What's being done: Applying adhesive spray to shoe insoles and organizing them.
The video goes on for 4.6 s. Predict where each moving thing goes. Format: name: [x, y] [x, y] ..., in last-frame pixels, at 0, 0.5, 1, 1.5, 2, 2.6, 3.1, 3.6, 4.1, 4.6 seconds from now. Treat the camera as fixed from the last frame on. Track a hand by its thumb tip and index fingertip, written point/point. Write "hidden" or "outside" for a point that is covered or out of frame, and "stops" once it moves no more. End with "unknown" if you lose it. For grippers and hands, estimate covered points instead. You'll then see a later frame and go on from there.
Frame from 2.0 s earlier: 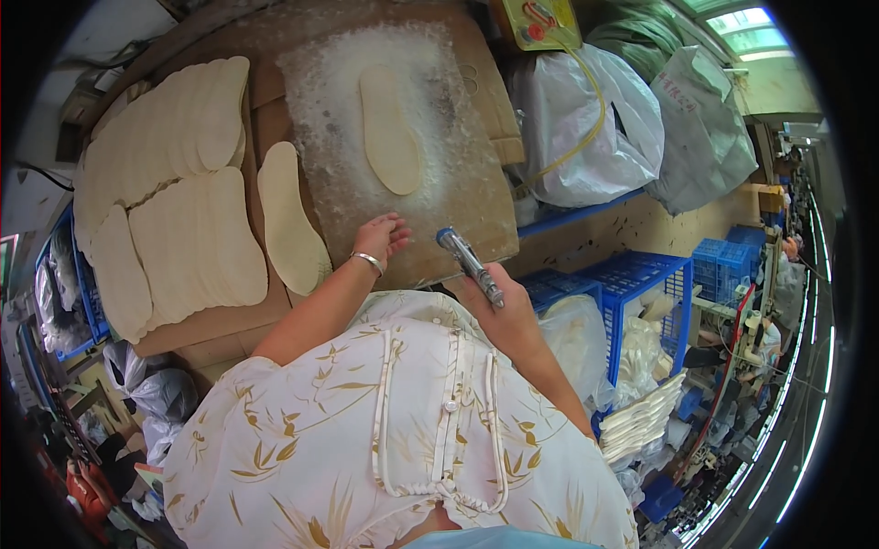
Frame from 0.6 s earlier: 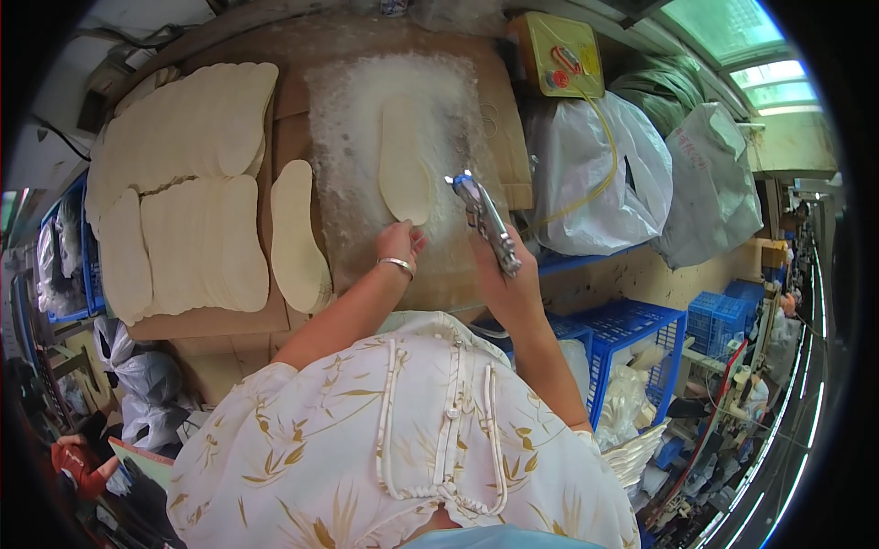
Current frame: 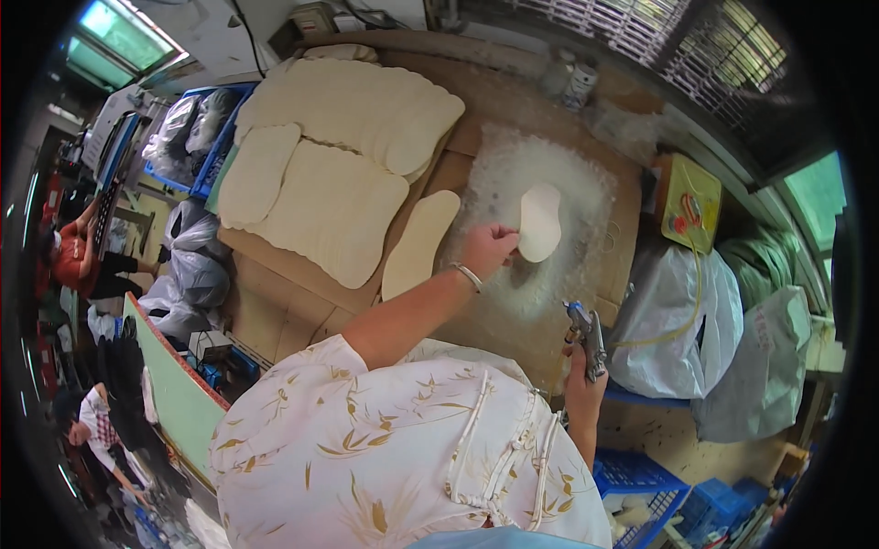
metal spray gun: [588, 338] [551, 313] [542, 313] [547, 320] [561, 335] [578, 354] [576, 299] [584, 306] stops
cream shoe insole: [540, 222] [295, 148] [278, 177] stops
cream shoe insole: [418, 244] [418, 244] [418, 244] [418, 244] [427, 248] [523, 241] stops
left hand: [516, 237]/[518, 238] [267, 174]/[269, 168] [254, 221]/[255, 218] [376, 251]/[358, 227] [408, 256]/[405, 250] [502, 267]/[498, 268] [505, 289]/[504, 295] stops
right hand: [580, 349]/[574, 345] [545, 324]/[541, 323] [535, 324]/[535, 322] [538, 331]/[537, 331] [553, 348]/[554, 347] [567, 367]/[569, 363] [564, 310]/[568, 314] [572, 317]/[576, 323] [566, 317]/[570, 319] [565, 319]/[568, 325]

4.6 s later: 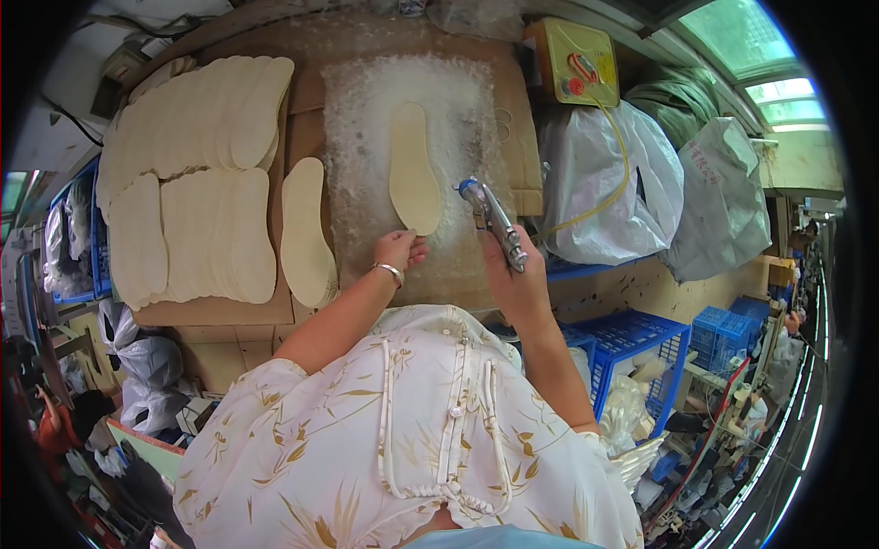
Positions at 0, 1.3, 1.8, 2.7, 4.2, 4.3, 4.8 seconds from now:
metal spray gun: [493, 221] [493, 254] [482, 271] [477, 292] [481, 314] [472, 314] [488, 288]
left hand: [413, 230]/[417, 236] [411, 232]/[414, 235] [410, 232]/[412, 234] [408, 239]/[409, 233] [409, 249]/[410, 235] [409, 248]/[409, 234] [412, 238]/[413, 235]
right hand: [483, 239]/[491, 243] [485, 273]/[495, 270] [478, 292]/[488, 285] [472, 313]/[484, 306] [475, 332]/[483, 328] [467, 331]/[477, 326] [481, 304]/[490, 303]

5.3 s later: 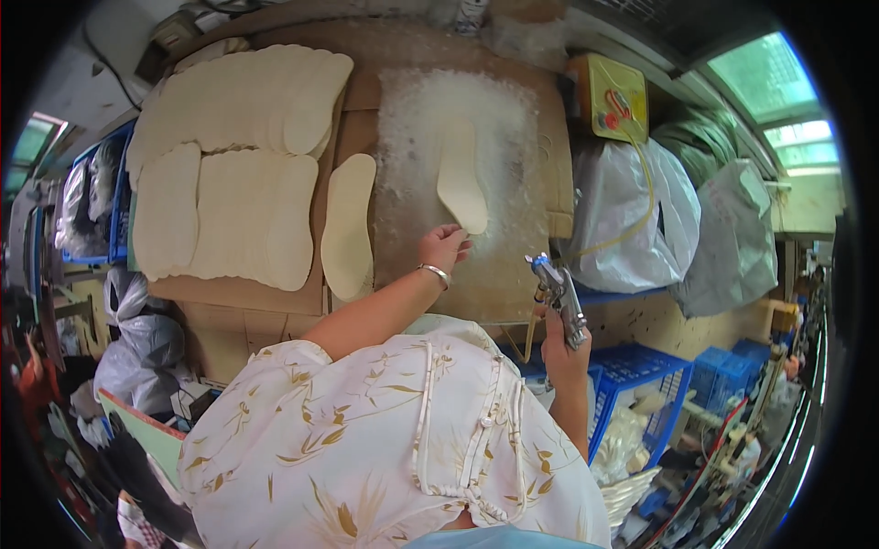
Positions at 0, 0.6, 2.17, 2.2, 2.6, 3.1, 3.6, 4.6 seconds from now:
metal spray gun: [560, 296] [521, 266] [515, 283] [519, 284] [550, 299] [548, 279] [545, 233] [541, 235]
cream shoe insole: [460, 177] [273, 135] [192, 215] stops
cream shoe insole: [347, 226] [347, 226] [346, 230] [350, 228] [449, 176] [449, 186] stops
left hand: [464, 231]/[460, 230] [243, 200]/[243, 185] [334, 255]/[321, 244] [333, 253]/[323, 243] [426, 191]/[420, 186] [452, 243]/[452, 247] stops
right hand: [552, 313]/[544, 309] [517, 284]/[511, 285] [514, 301]/[515, 296] [517, 302]/[518, 296] [548, 314]/[547, 307] [543, 299]/[545, 288] [537, 249]/[542, 252] [535, 253]/[538, 250]

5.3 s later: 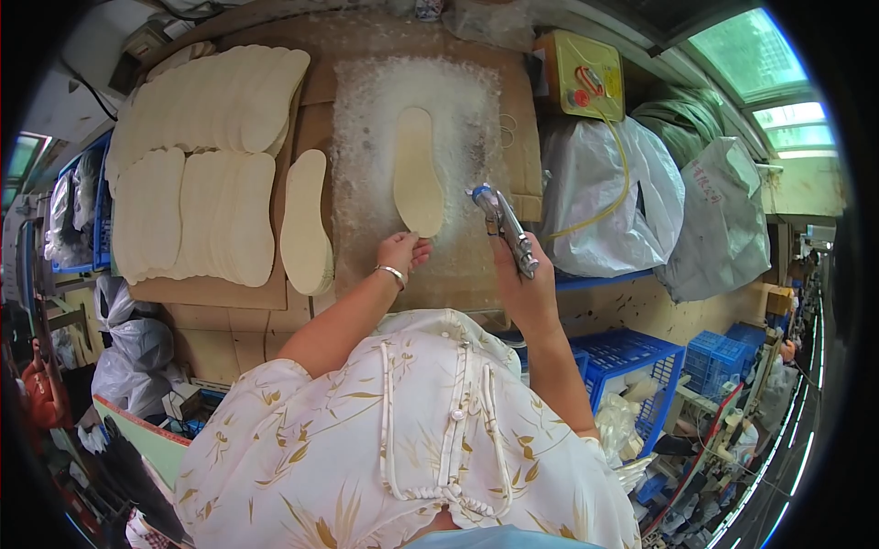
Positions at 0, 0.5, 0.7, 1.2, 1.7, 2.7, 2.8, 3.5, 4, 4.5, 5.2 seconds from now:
metal spray gun: [505, 226] [496, 248] [502, 251] [500, 264] [490, 285] [487, 293] [486, 289] [489, 305] [489, 290] [489, 232] [496, 291]
right hand: [496, 246]/[503, 245] [490, 268]/[497, 265] [494, 269]/[502, 267] [492, 285]/[501, 279] [486, 306]/[495, 300] [482, 313]/[491, 308] [481, 307]/[490, 302] [485, 324]/[494, 319] [485, 309]/[496, 303] [482, 251]/[493, 250] [492, 310]/[501, 303]

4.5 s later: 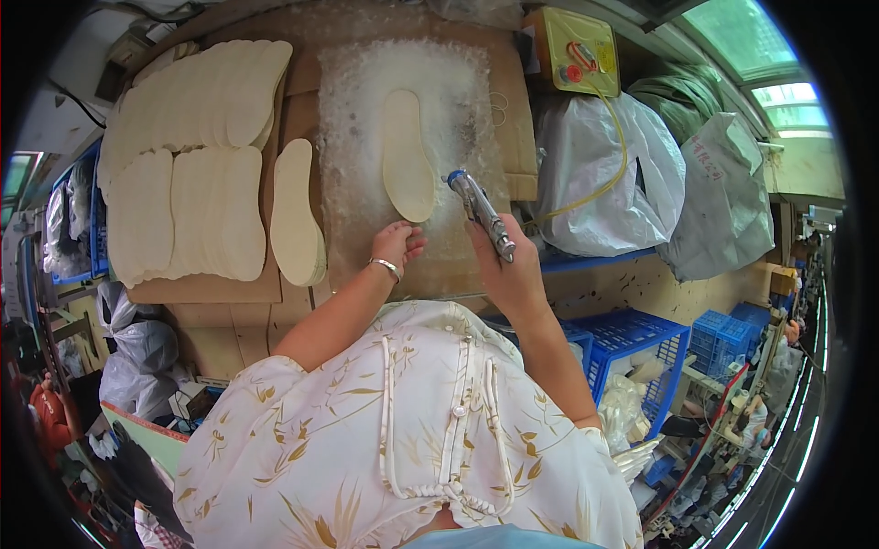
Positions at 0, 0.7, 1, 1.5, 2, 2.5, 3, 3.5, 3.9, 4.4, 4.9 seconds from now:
metal spray gun: [481, 213] [491, 273] [499, 270] [526, 253] [458, 238] [436, 238] [440, 240] [464, 248] [497, 260] [505, 228] [479, 194]
cream shoe insole: [405, 156] [405, 156] [407, 155] [408, 148] [189, 156] [167, 202] stops
cream shoe insole: [294, 211] [294, 211] [294, 211] [294, 211] [294, 211] [294, 211] [294, 211] [299, 208] [392, 147] [407, 150] [410, 150]
left hand: [408, 229]/[410, 223] [409, 232]/[409, 225] [410, 222]/[412, 224] [410, 196]/[410, 191] [173, 202]/[174, 192] [163, 263]/[163, 259] [210, 238]/[197, 234] [290, 235]/[274, 224] [370, 155]/[364, 149] [402, 196]/[406, 198] [403, 196]/[410, 201]
right hand: [474, 232]/[485, 231] [487, 293]/[496, 286] [496, 291]/[505, 286] [522, 272]/[513, 269] [456, 260]/[460, 261] [434, 258]/[439, 257] [437, 259]/[445, 262] [460, 268]/[464, 260] [495, 278]/[497, 273] [501, 249]/[503, 240] [468, 212]/[482, 213]

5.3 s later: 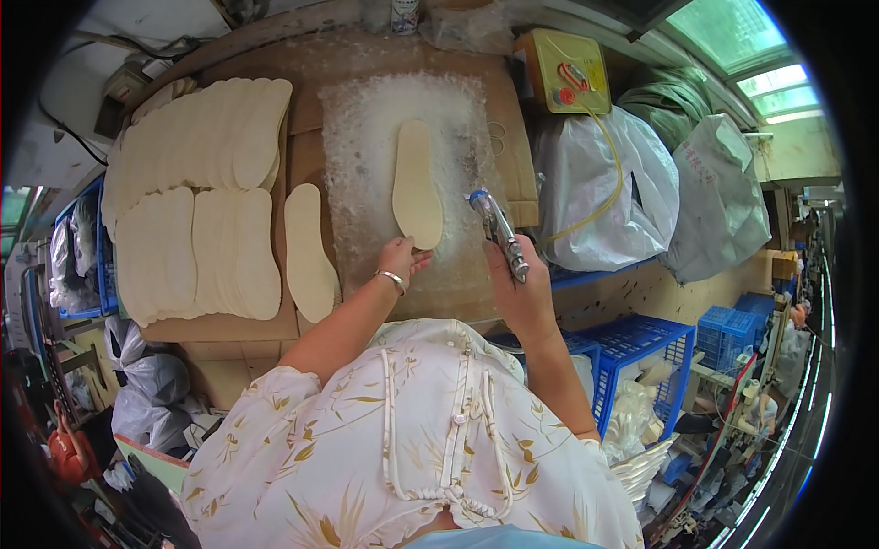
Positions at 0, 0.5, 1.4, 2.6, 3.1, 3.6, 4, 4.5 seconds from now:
metal spray gun: [500, 233] [491, 243] [491, 260] [484, 286] [492, 286] [479, 300] [486, 303] [473, 320]
left hand: [410, 237]/[417, 241] [409, 242]/[413, 244] [410, 243]/[415, 246] [409, 245]/[412, 246] [410, 246]/[412, 247] [409, 247]/[411, 246] [408, 251]/[408, 246] [406, 258]/[408, 246]
right hand: [489, 250]/[498, 250] [482, 262]/[493, 260] [485, 278]/[495, 275] [481, 304]/[492, 297] [483, 305]/[495, 299] [477, 318]/[487, 312] [475, 325]/[485, 319] [470, 336]/[482, 330]

